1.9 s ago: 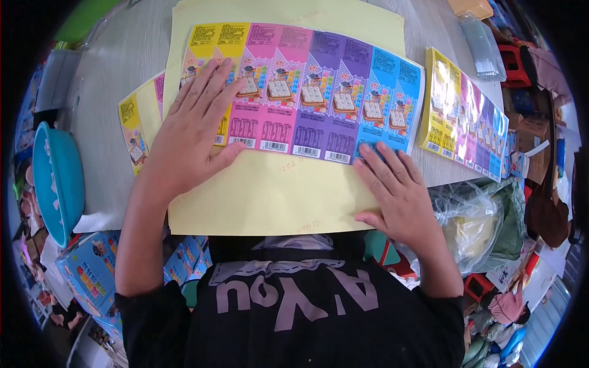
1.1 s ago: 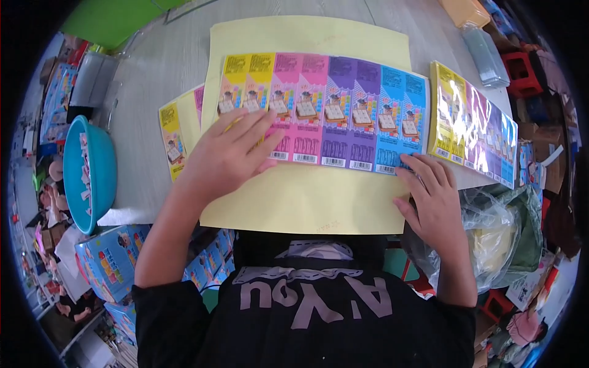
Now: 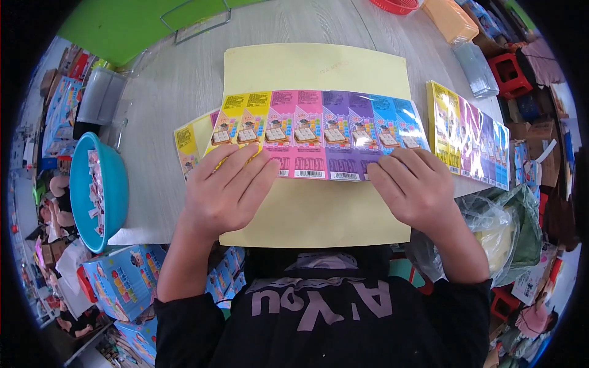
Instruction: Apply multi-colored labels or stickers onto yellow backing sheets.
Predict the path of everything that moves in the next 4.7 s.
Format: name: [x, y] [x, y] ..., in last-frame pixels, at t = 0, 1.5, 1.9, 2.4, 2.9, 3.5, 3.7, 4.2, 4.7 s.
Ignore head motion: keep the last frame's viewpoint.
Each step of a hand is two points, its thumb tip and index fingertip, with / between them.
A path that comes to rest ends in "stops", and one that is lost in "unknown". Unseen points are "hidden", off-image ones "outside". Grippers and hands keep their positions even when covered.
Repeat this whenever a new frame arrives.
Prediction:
left hand: [260, 173]/[269, 164] [282, 236]/[278, 183] [282, 234]/[280, 186] [279, 237]/[275, 184] [279, 231]/[269, 178] [252, 222]/[237, 180] [250, 221]/[236, 180] [284, 204]/[282, 176] [272, 205]/[281, 189]
right hand: [383, 176]/[378, 167] [306, 239]/[291, 191] [325, 234]/[309, 186] [364, 224]/[359, 175] [379, 216]/[389, 166] [380, 214]/[389, 163] unknown

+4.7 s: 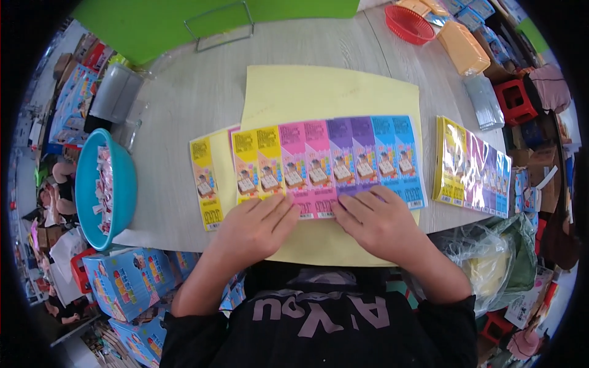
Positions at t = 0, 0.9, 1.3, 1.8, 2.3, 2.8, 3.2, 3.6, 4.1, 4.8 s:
multi-colored label sheet with yellow backing: [329, 167] [328, 175] [335, 179] [325, 184] [322, 180] [314, 176] [311, 180] [315, 183] [325, 175] [473, 146]
left hand: [282, 223]/[292, 209] [277, 253]/[278, 224] [288, 265]/[283, 229] [284, 265]/[273, 228] [282, 263]/[271, 227] [278, 259]/[264, 227] [278, 258]/[265, 227] [276, 260]/[266, 232] [268, 260]/[255, 233] [276, 258]/[264, 232]
right hand: [350, 222]/[344, 209] [346, 231]/[331, 218] [315, 279]/[298, 235] [351, 270]/[345, 228] [396, 249]/[404, 214] [400, 243]/[411, 207] [410, 202]/[424, 174] [402, 198]/[427, 167] [413, 193]/[426, 168] [513, 191]/[517, 186]

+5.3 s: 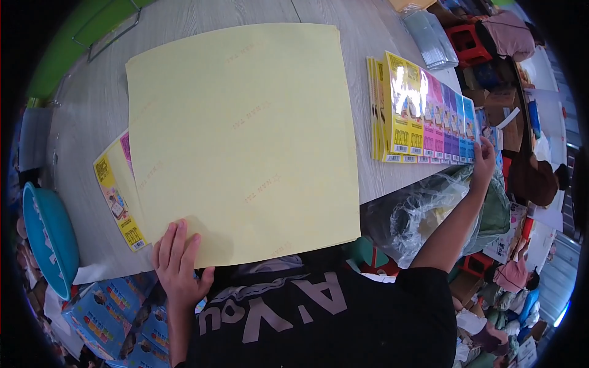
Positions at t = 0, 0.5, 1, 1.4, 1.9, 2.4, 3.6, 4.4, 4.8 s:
multi-colored label sheet with yellow backing: [247, 143] [244, 143] [238, 137] [239, 85] [253, 90] [252, 92] [249, 89] [245, 101] [237, 88]
left hand: [210, 263]/[193, 237] [207, 266]/[197, 257] [154, 247]/[141, 245] [178, 131]/[157, 79] [223, 146]/[209, 90] [216, 143]/[207, 95] [191, 141]/[158, 88] [202, 167]/[193, 154] [182, 151]/[173, 139]
right hand: [476, 143]/[479, 138] [481, 143]/[483, 138] [381, 201]/[384, 183] [361, 70]/[360, 50] [342, 57]/[341, 40] [264, 180]/[236, 146] [319, 201]/[324, 138] [296, 175]/[292, 136] [299, 128]/[294, 117]

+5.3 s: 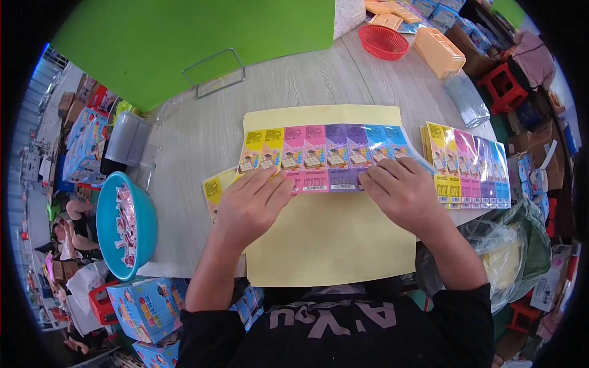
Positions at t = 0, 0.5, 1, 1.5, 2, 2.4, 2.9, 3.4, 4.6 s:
multi-colored label sheet with yellow backing: [327, 156] [327, 170] [327, 168] [326, 166] [321, 168] [322, 169] [322, 167] [319, 170] [330, 158]
left hand: [285, 195]/[286, 182] [300, 248]/[293, 203] [302, 248]/[294, 202] [330, 262]/[330, 210] unknown
right hand: [376, 189]/[371, 179] [368, 224]/[354, 197] [358, 231]/[353, 186] [355, 238]/[354, 186] [354, 260]/[346, 213] [387, 252]/[393, 206] [389, 248]/[395, 205] [388, 250]/[394, 206] [377, 197]/[369, 179]

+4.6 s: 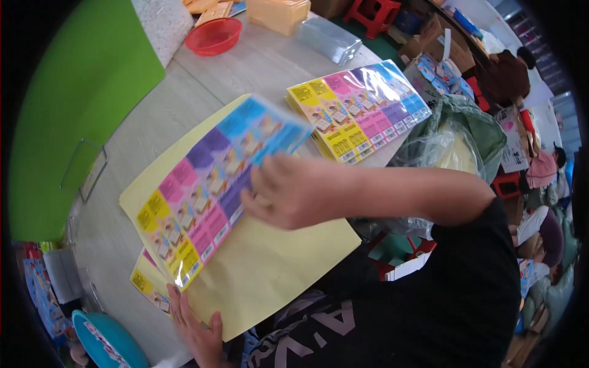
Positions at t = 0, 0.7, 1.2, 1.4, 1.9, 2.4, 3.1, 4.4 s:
multi-colored label sheet with yellow backing: [216, 184] [364, 106] stops
multi-colored label sheet with yellow backing: [267, 258] [267, 258] [267, 258] [267, 258] [267, 258] [209, 227] [183, 207] [196, 222]
left hand: [215, 311]/[180, 289] [214, 311]/[188, 291] [223, 305]/[193, 285] [222, 309]/[187, 290] [207, 305]/[183, 285] [251, 318]/[229, 297] [195, 259]/[173, 245] [216, 248]/[194, 221]
right hand: [275, 197]/[256, 187] [422, 123]/[411, 117] [423, 116]/[410, 106] [355, 227]/[339, 203] [334, 259]/[317, 235] [325, 260]/[314, 245] [244, 137]/[244, 135] [271, 272]/[232, 250]

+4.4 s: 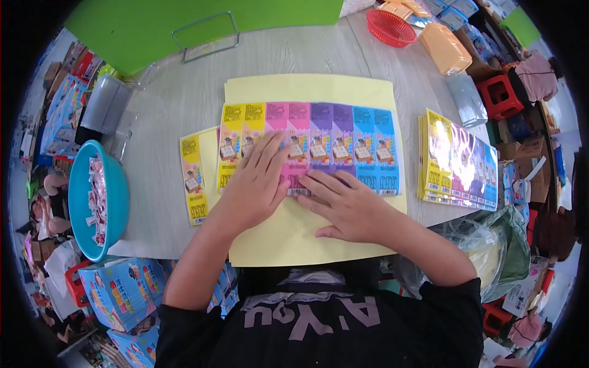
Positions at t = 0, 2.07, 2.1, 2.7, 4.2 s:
left hand: [284, 182]/[286, 147] [286, 240]/[284, 189] [280, 239]/[277, 189] [234, 220]/[224, 182] [274, 182]/[281, 167]
right hand: [314, 235]/[298, 194] [372, 242]/[379, 195] [373, 243]/[379, 195] [374, 239]/[381, 197] [341, 179]/[334, 166]

